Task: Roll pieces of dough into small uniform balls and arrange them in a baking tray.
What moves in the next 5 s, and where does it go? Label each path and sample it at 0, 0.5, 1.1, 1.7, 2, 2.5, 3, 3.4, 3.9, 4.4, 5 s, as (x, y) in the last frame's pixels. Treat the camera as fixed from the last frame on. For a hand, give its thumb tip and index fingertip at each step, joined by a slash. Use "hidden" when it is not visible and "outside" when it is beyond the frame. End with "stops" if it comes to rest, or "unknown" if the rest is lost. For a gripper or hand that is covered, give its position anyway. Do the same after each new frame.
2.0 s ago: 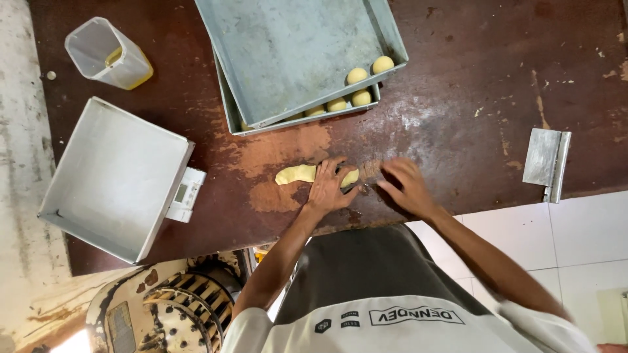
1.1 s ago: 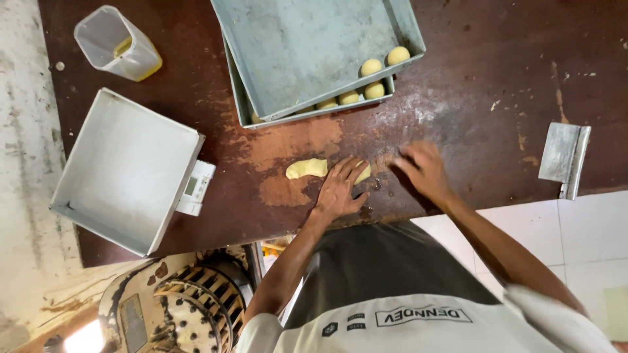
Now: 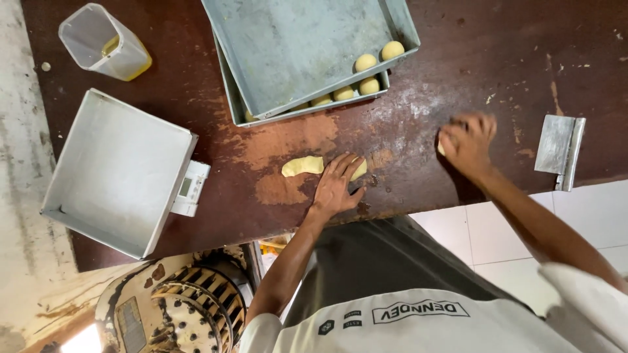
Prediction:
smooth yellow dough ball: (443, 147) (438, 139) (431, 147) (424, 156) stops
left hand: (364, 187)/(364, 157) (365, 188)/(365, 159) (366, 185)/(365, 155) (366, 185)/(364, 155) (365, 187)/(364, 156) (366, 186)/(362, 153) (365, 184)/(362, 155) (366, 182)/(368, 164) (359, 179)/(364, 167) (364, 180)/(365, 164) (367, 180)/(379, 161)
right hand: (432, 133)/(438, 132) (427, 125)/(435, 118) (388, 135)/(393, 126) (414, 162)/(415, 151) stops

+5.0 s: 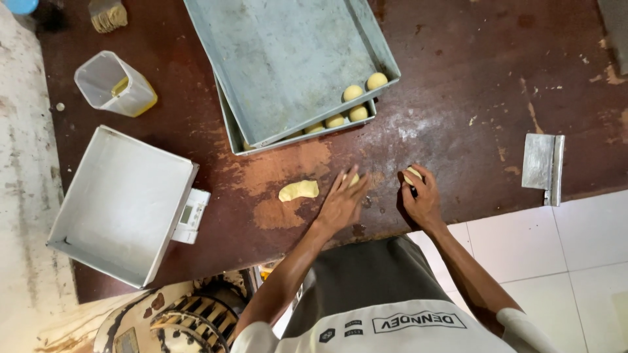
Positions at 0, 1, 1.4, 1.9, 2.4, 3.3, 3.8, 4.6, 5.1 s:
flattened yellow dough lump: (353, 180) (370, 166) (357, 161) (340, 153) stops
irregular yellow dough piece: (298, 190) (298, 190) (298, 190) (298, 190) (298, 190) (319, 203) (303, 210) (311, 184) (311, 180)
tiny dough scrap: hidden hidden (365, 168) (365, 168) (375, 184) (357, 146) (357, 146) (357, 146) (364, 136)
left hand: (360, 199)/(370, 181) (370, 164)/(374, 161) (381, 181)/(354, 151) (356, 174)/(342, 142) (378, 186)/(377, 182) (322, 211)/(315, 191) (304, 222)/(307, 215) (319, 192)/(302, 182) (366, 149)/(371, 144)
right hand: (406, 183)/(403, 170) (405, 188)/(404, 177) (402, 187)/(399, 177) (403, 188)/(399, 177) (405, 186)/(400, 175) (401, 190)/(398, 178) (405, 190)/(402, 178) (398, 191)/(395, 182) (400, 192)/(396, 182)

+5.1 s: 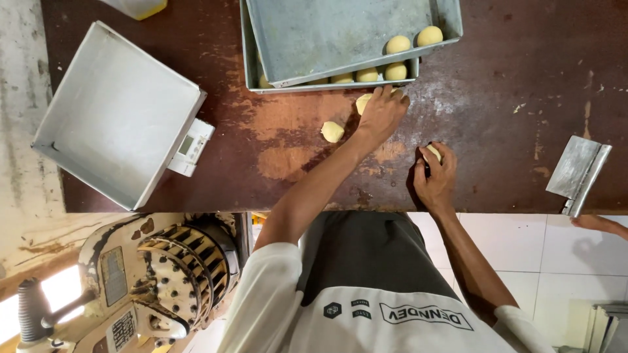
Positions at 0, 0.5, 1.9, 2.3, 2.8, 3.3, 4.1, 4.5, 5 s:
smooth yellow dough ball: (432, 153) (432, 153) hidden hidden hidden hidden (411, 144) (410, 146) (371, 170)
small yellow dough ball: hidden (375, 138) hidden hidden hidden hidden (273, 166) (287, 135) (344, 167)
left hand: (395, 106)/(402, 102) (386, 140)/(393, 130) (312, 167)/(312, 151) (310, 150)/(304, 133) (317, 147)/(315, 140) (313, 163)/(314, 157) (275, 179)/(280, 174) (301, 132)/(294, 125) (351, 172)/(357, 161)
right hand: (420, 162)/(419, 151) (418, 163)/(418, 150) (395, 140)/(405, 126) (412, 114)/(422, 108) (388, 122)/(392, 119) (382, 125)/(387, 121) (394, 151)/(397, 139) (406, 146)/(405, 137) (363, 166)/(363, 159)

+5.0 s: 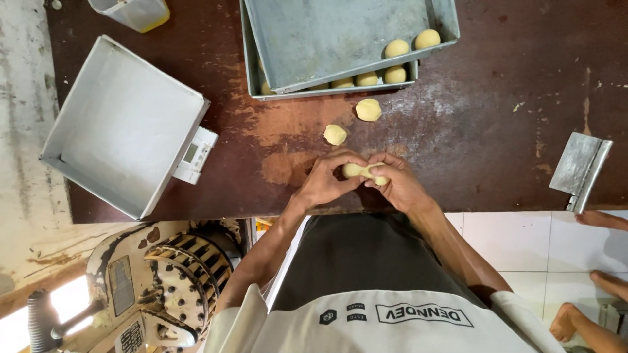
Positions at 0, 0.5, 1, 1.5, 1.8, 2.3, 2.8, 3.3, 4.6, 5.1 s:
smooth yellow dough ball: (379, 174) (369, 179) (425, 161) (435, 146) (433, 144) (429, 142) (425, 140) hidden (433, 153) hidden
small yellow dough ball: (352, 171) (342, 180) (272, 173) (263, 167) (263, 167) (264, 167) (265, 166) (270, 163) (286, 162) (288, 150)
left hand: (360, 176)/(366, 165) (349, 187)/(348, 185) (279, 171)/(278, 165) (276, 166)/(275, 159) (303, 178)/(303, 171) (294, 171)/(291, 165) (278, 166)/(278, 161) (284, 160)/(279, 156) (294, 158)/(289, 146) (284, 150)/(284, 141)
right hand: (370, 170)/(370, 162) (362, 189)/(363, 186) (416, 157)/(421, 152) (418, 138)/(423, 136) (397, 148)/(401, 145) (401, 148)/(403, 146) (412, 140)/(416, 137) (423, 131)/(427, 131) (427, 140)/(429, 129) (424, 118)/(426, 115)

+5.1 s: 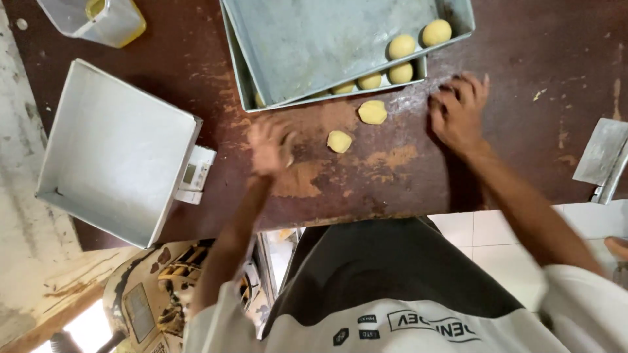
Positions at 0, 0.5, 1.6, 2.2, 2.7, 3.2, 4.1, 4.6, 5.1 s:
smooth yellow dough ball: hidden hidden (386, 43) (451, 77) (442, 148) (454, 134) (442, 142) (433, 122) (424, 101)
flattened yellow dough lump: (372, 112) (372, 112) (372, 112) (372, 112) (372, 112) (372, 112) (372, 112) (372, 112) (424, 132)
irregular yellow dough piece: (339, 141) (339, 141) (339, 141) (339, 141) (339, 141) (339, 141) (339, 141) (343, 143) (334, 163)
small yellow dough ball: (287, 152) hidden (302, 151) (302, 151) (296, 159) (292, 159) (281, 173) (306, 133) (306, 133)
left hand: (284, 153)/(282, 143) (309, 154)/(319, 129) (325, 161)/(280, 133) (325, 160)/(283, 132) (306, 163)/(310, 147) (308, 146)/(300, 138) (296, 169)/(291, 161) (354, 158)/(357, 139) (356, 169)/(338, 157)
right hand: (430, 113)/(431, 110) (414, 109)/(422, 101) (382, 48)/(378, 28) (451, 63)/(438, 69) (433, 151)/(436, 137) (446, 100)/(466, 87) (436, 143)/(440, 130) (377, 117)/(387, 109) (420, 135)/(418, 121)

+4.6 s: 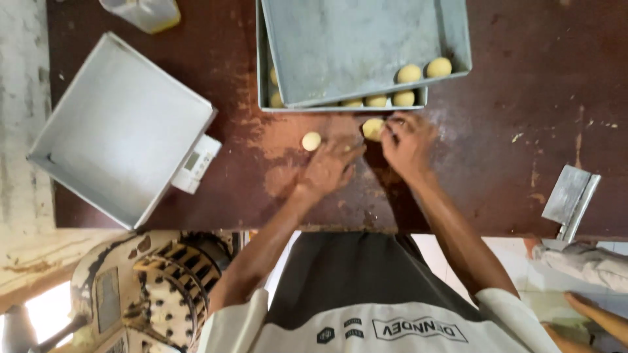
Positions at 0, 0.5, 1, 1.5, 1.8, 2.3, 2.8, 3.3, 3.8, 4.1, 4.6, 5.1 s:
smooth yellow dough ball: (430, 136) (424, 116) (424, 116) (534, 125) (448, 159) hidden hidden hidden (381, 171) (399, 162) (384, 57) (375, 71)
flattened yellow dough lump: (373, 128) (422, 144) (504, 107) (489, 110) stops
irregular yellow dough piece: (346, 148) (335, 167) (417, 141) (451, 119) stops
small yellow dough ball: (311, 141) (311, 141) (311, 141) (311, 141) (323, 135) (293, 158) hidden hidden hidden (281, 159) (308, 143) (317, 150)
left hand: (354, 164)/(358, 146) (356, 174)/(339, 162) (429, 151)/(420, 128) (462, 139)/(453, 112) (335, 133)/(330, 127) (312, 163)/(306, 146) (331, 155)/(329, 139) (336, 170)/(335, 158) (323, 181)/(324, 169) (297, 161)/(292, 152) (324, 155)/(321, 142) (328, 156)/(326, 148)
right hand: (378, 128)/(387, 122) (416, 148)/(416, 134) (459, 111)/(463, 92) (536, 130)/(540, 110) (447, 159)/(454, 150) (357, 146)/(369, 135) (357, 149)/(364, 136) (348, 165)/(355, 153) (362, 178)/(362, 163) (393, 164)/(396, 150) (382, 64)/(375, 48) (413, 56)/(413, 33)

